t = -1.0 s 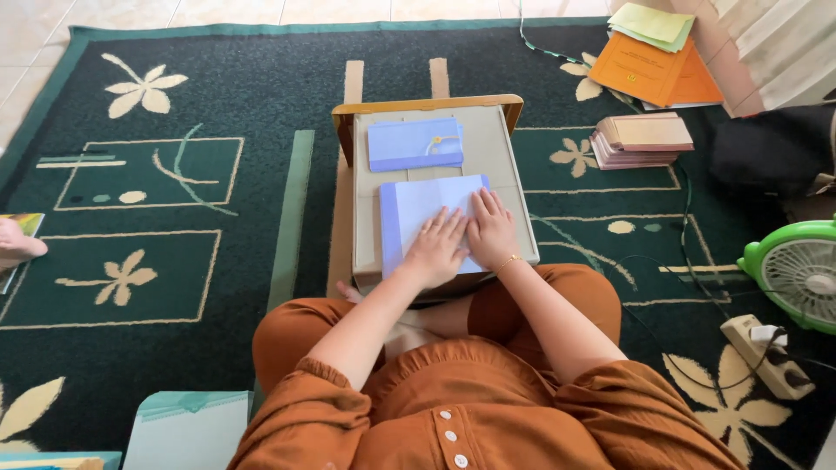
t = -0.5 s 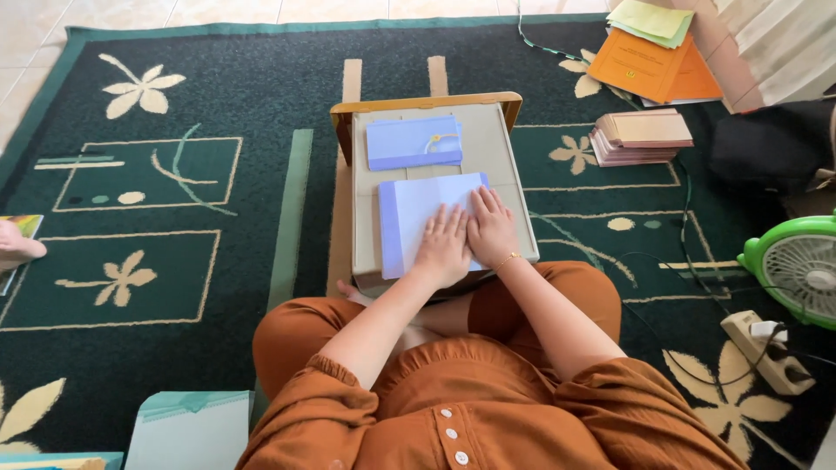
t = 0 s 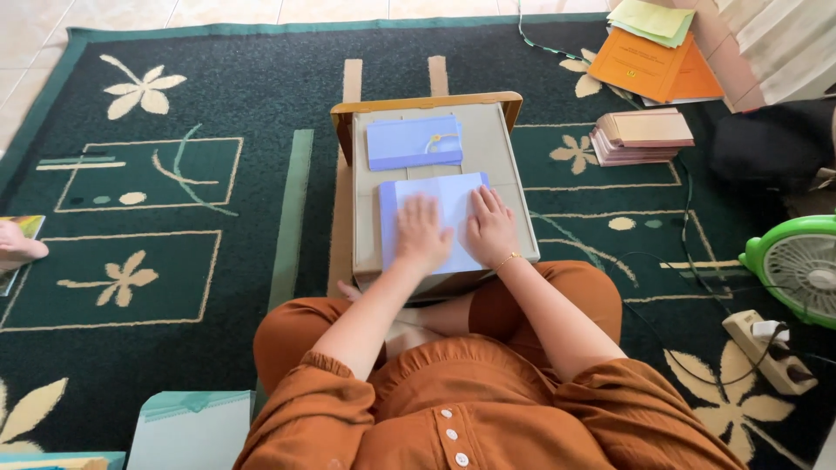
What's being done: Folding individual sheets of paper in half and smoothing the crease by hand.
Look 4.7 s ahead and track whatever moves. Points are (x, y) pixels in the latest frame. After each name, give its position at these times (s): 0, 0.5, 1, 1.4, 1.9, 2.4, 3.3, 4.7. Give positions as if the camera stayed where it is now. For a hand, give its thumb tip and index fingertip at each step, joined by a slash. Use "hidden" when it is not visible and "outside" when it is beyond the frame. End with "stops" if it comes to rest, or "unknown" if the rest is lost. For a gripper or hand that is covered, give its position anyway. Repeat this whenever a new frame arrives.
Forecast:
left hand: (450, 231)/(433, 201) (419, 216)/(397, 191) (426, 230)/(399, 201) (406, 233)/(383, 197) (406, 229)/(396, 203) (406, 229)/(395, 203) (401, 231)/(397, 204) (419, 221)/(396, 192)
right hand: (471, 218)/(471, 192) (471, 218)/(471, 192) (471, 218)/(472, 192) (468, 217)/(468, 192) (413, 249)/(411, 220) (420, 242)/(420, 211) (442, 219)/(444, 192) (466, 205)/(473, 180)

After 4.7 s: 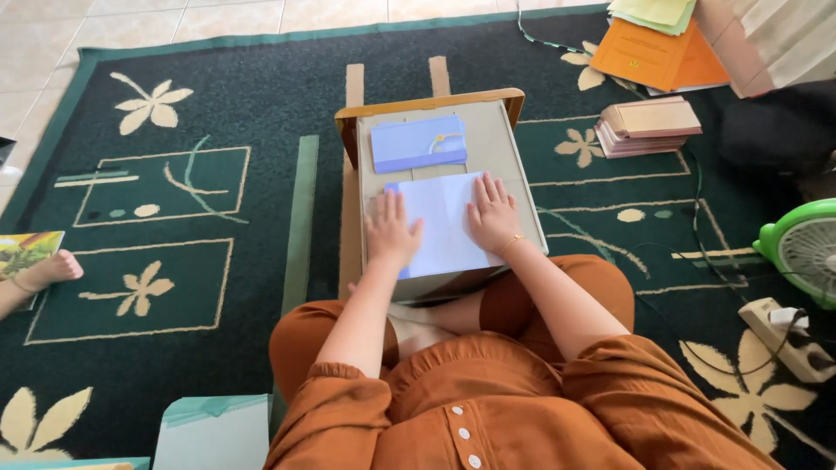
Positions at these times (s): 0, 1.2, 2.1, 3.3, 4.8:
lavender folded card with gold ornament: (419, 144) (413, 139) (419, 117) (449, 228) (441, 228)
left hand: (423, 224)/(399, 196) (393, 171)/(381, 159) (414, 172)/(396, 168) (398, 262)/(388, 239) (425, 241)/(409, 213)
right hand: (468, 206)/(475, 181) (452, 150)/(465, 131) (455, 156)/(462, 156) (486, 257)/(496, 235) (453, 209)/(456, 184)

